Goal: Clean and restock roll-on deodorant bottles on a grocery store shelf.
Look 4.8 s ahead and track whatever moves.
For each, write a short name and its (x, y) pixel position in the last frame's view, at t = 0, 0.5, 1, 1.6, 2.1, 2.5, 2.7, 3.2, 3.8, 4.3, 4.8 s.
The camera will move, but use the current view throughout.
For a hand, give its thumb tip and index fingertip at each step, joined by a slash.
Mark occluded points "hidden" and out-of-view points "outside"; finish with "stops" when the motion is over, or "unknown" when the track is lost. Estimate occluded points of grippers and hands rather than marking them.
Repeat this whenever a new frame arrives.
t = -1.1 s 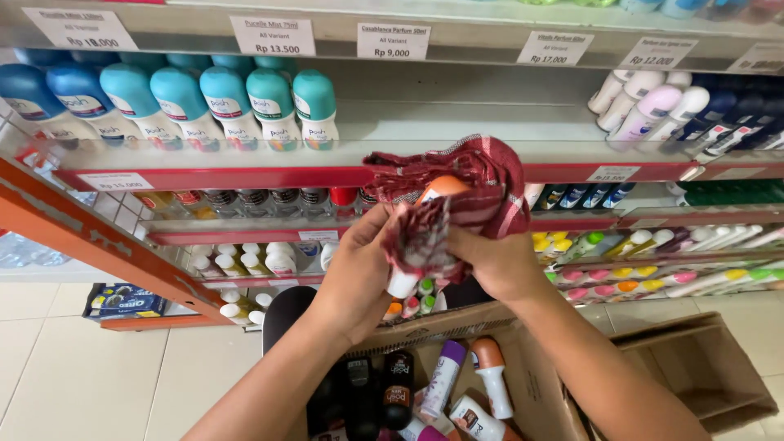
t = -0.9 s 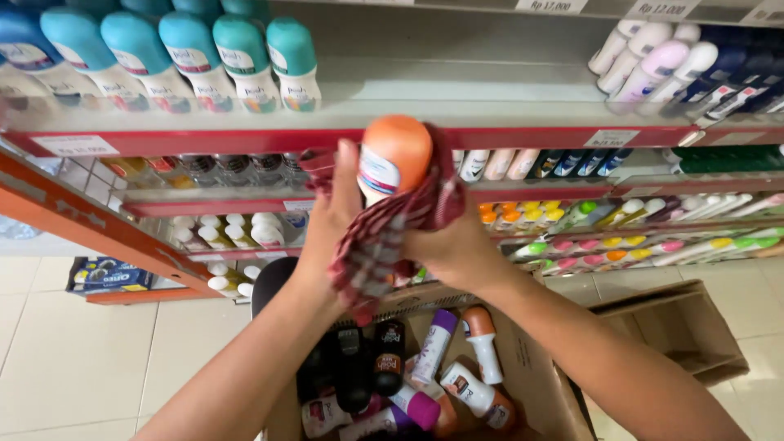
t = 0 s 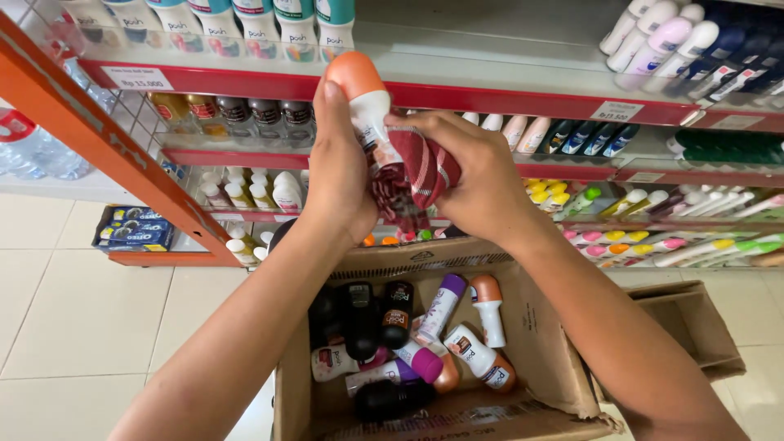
white roll-on deodorant with orange cap: (371, 123) (435, 118) (446, 165) (405, 111) (363, 86) (434, 121) (414, 148) (361, 111) (419, 136) (395, 134) (381, 103)
red plaid cloth: (414, 178) (466, 113) (464, 105) (422, 164) (461, 138) (455, 143) (446, 142) (401, 139) (429, 124) (416, 126) (487, 109)
left hand: (331, 86)/(349, 67) (418, 108)/(431, 103) (458, 140)/(447, 116) (368, 60)/(375, 33) (368, 77)/(375, 77) (435, 120)/(450, 98) (413, 144)/(438, 141) (338, 67)/(406, 91) (374, 94)/(425, 115) (369, 91)/(412, 89) (370, 80)/(366, 51)
right hand: (408, 184)/(397, 108) (461, 125)/(482, 73) (476, 117)/(473, 96) (409, 181)/(443, 75) (444, 175)/(460, 127) (434, 180)/(444, 117) (434, 150)/(461, 90) (407, 186)/(429, 85) (418, 157)/(435, 90) (415, 151)/(424, 78) (459, 145)/(482, 106)

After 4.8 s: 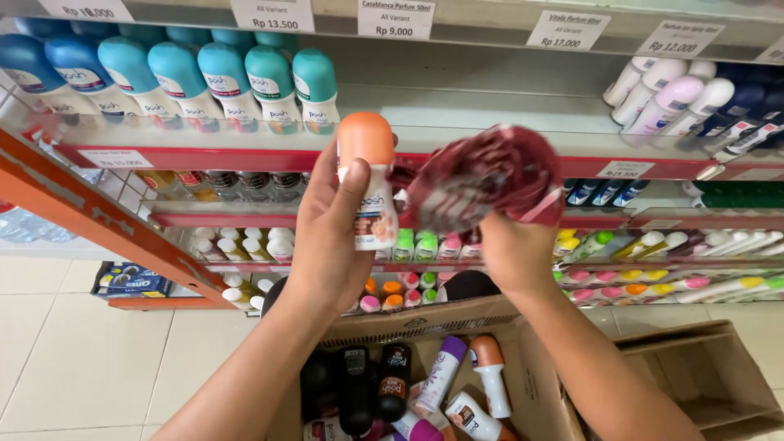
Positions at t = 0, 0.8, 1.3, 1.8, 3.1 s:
white roll-on deodorant with orange cap: (369, 181) (401, 198) (416, 201) (441, 232) (399, 181)
red plaid cloth: (480, 181) (389, 291) (425, 238) (490, 177) (512, 109)
left hand: (354, 165)/(355, 128) (360, 165)/(393, 130) (386, 184)/(388, 125) (413, 212)/(444, 201) (404, 201)/(396, 148)
right hand: (453, 217)/(476, 177) (389, 288)/(393, 241) (421, 243)/(443, 203) (481, 184)/(491, 155) (517, 109)/(548, 86)

